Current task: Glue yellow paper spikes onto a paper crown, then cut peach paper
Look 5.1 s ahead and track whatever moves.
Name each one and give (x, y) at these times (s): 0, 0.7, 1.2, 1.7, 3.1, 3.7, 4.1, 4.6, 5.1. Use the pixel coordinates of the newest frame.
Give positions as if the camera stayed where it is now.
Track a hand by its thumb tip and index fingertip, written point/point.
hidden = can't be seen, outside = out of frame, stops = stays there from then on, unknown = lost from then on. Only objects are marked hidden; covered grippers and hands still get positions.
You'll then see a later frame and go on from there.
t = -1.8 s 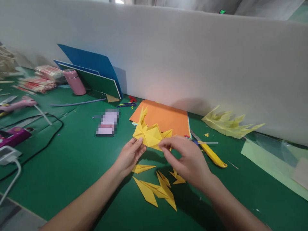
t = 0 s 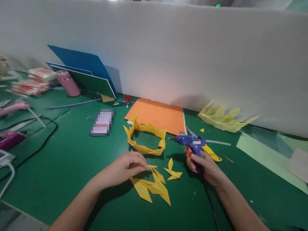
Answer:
blue hot glue gun: (192, 144) (191, 146) (183, 153) (183, 153) (187, 152) (196, 139) (192, 140) (189, 144) (189, 144)
large yellow paper spike: (149, 167) (144, 152) (147, 148) (147, 148) (143, 145) (144, 146) (147, 152) (156, 168) (154, 171)
left hand: (144, 168)/(147, 173) (147, 155)/(152, 153) (149, 146)/(144, 145) (148, 145)/(143, 146) (144, 142)/(140, 143) (144, 143)/(140, 144) (147, 150)/(144, 150) (156, 167)/(151, 161) (153, 162)/(142, 152)
right hand: (189, 153)/(191, 158) (189, 153)/(183, 159) (178, 161)/(177, 165) (178, 160)/(183, 170) (182, 159)/(188, 171) (193, 147)/(196, 148) (193, 146)/(195, 148) (183, 152)/(181, 155) (150, 156)/(150, 161)

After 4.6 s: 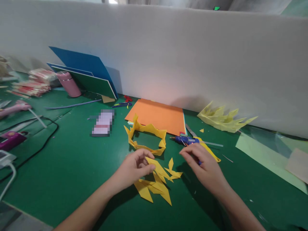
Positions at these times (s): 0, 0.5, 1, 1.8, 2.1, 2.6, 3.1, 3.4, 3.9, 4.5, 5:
yellow paper crown: (146, 139) (146, 139) (146, 139) (141, 138) (143, 141) (145, 144) (145, 145) (144, 147) stops
large yellow paper spike: (157, 167) (155, 168) (148, 158) (157, 133) (157, 123) (151, 129) (149, 132) (146, 136) (144, 138) stops
left hand: (157, 167)/(152, 161) (153, 162)/(142, 152) (141, 153)/(139, 158) (140, 142)/(142, 141) (141, 144)/(145, 144) (145, 146)/(146, 144) (144, 146)/(145, 146) (143, 146)/(144, 145) (144, 146)/(144, 147) (143, 146)/(143, 147) (143, 146)/(143, 143)
right hand: (182, 152)/(181, 155) (150, 155)/(150, 160) (143, 146)/(149, 149) (158, 120)/(161, 125) (161, 112)/(165, 116) (154, 119)/(159, 123) (152, 123)/(158, 127) (150, 128)/(155, 132) (147, 132)/(152, 136) stops

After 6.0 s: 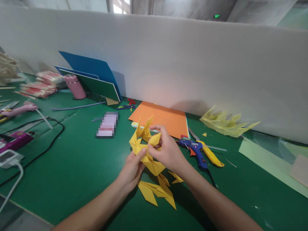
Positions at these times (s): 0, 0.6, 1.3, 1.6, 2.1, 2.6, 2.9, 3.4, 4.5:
yellow paper crown: (148, 151) (147, 151) (148, 151) (148, 151) (147, 149) (150, 141) (149, 141) (147, 138) (155, 131)
large yellow paper spike: (154, 140) (154, 141) (154, 141) (154, 140) (154, 138) (148, 128) (142, 129) (132, 124) (143, 115)
small yellow paper spike: (175, 169) (175, 169) (175, 169) (175, 169) (175, 169) (175, 169) (175, 169) (175, 169) (170, 165)
left hand: (148, 147)/(149, 144) (148, 148)/(150, 146) (148, 149)/(149, 148) (148, 149)/(149, 148) (147, 149)/(148, 145) (146, 146)/(143, 141) (138, 146)/(132, 142) (149, 165)/(156, 164) (167, 168)/(167, 165)
right hand: (149, 147)/(149, 131) (149, 150)/(148, 130) (151, 149)/(148, 130) (151, 148)/(148, 129) (152, 146)/(149, 127) (155, 147)/(161, 122) (172, 159)/(165, 162) (183, 167)/(174, 167) (171, 163)/(169, 167)

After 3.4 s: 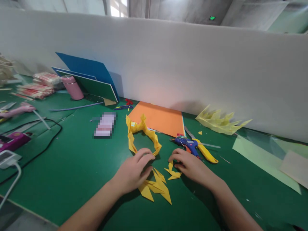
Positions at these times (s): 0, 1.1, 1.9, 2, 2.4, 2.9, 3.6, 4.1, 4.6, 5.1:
yellow paper crown: (143, 137) (151, 129) stops
blue hot glue gun: (189, 144) (189, 144) (189, 144) (189, 144) (189, 142) (181, 150) (175, 152) stops
large yellow paper spike: (129, 123) (139, 115) stops
small yellow paper spike: (171, 166) (164, 161) (154, 152) (152, 149) (149, 150) (151, 151) (151, 153) (149, 152) (148, 150) (148, 150)
left hand: (146, 162)/(152, 161) (162, 165)/(163, 162) (157, 156)/(155, 155) (156, 153)/(154, 154) (152, 146)/(147, 149) (150, 145)/(147, 150) (149, 147)/(146, 153) (147, 146)/(144, 152) stops
right hand: (178, 164)/(170, 164) (167, 160)/(165, 164) (187, 153)/(192, 153) (189, 152)/(191, 152) (185, 156)/(183, 153) (178, 157)/(176, 162) (172, 158)/(181, 170) (173, 158)/(182, 169) (174, 157)/(182, 168) (174, 158)/(179, 166)

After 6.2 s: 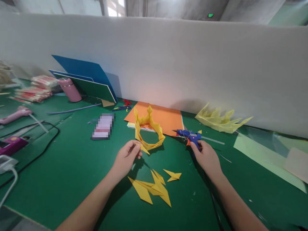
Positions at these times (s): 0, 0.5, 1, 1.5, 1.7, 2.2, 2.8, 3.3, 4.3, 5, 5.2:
yellow paper crown: (149, 130) (149, 130) (149, 130) (149, 130) (148, 131) (150, 135) (146, 136) stops
blue hot glue gun: (191, 137) (188, 142) stops
large yellow paper spike: (136, 116) (136, 116) (136, 116) (136, 116) (138, 116) (148, 124) (145, 126) (144, 126) (143, 126) stops
small yellow paper spike: (144, 149) (147, 154) (150, 158) (150, 152) (153, 150) (160, 129) (148, 139) (147, 141) stops
left hand: (143, 144)/(142, 147) (145, 151)/(148, 147) (146, 152)/(142, 148) (138, 147)/(139, 144) (143, 145)/(143, 143) (147, 146)/(145, 148) stops
right hand: (191, 142)/(193, 145) (177, 146)/(176, 149) (148, 150)/(148, 155) (149, 145)/(150, 148) (152, 143)/(154, 145) (159, 125)/(162, 129) (149, 135)/(151, 138) (148, 136)/(149, 140) (146, 138)/(147, 141) stops

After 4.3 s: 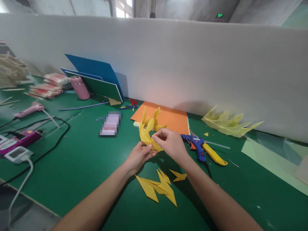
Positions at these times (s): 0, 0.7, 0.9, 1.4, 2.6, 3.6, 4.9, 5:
large yellow paper spike: (151, 124) (150, 124) (149, 124) (150, 124) (151, 123) (151, 123) (142, 119) (142, 119)
left hand: (152, 145)/(150, 144) (153, 144)/(150, 144) (153, 144)/(150, 145) (153, 145)/(153, 145) (152, 144)/(152, 145) (152, 144)/(150, 143) (147, 144)/(142, 137) (146, 144)/(141, 137)
right hand: (154, 136)/(155, 140) (153, 137)/(155, 140) (153, 137)/(154, 140) (153, 137)/(155, 140) (153, 135)/(155, 137) (154, 134)/(153, 134) (163, 145)/(158, 144) (162, 145)/(158, 143)

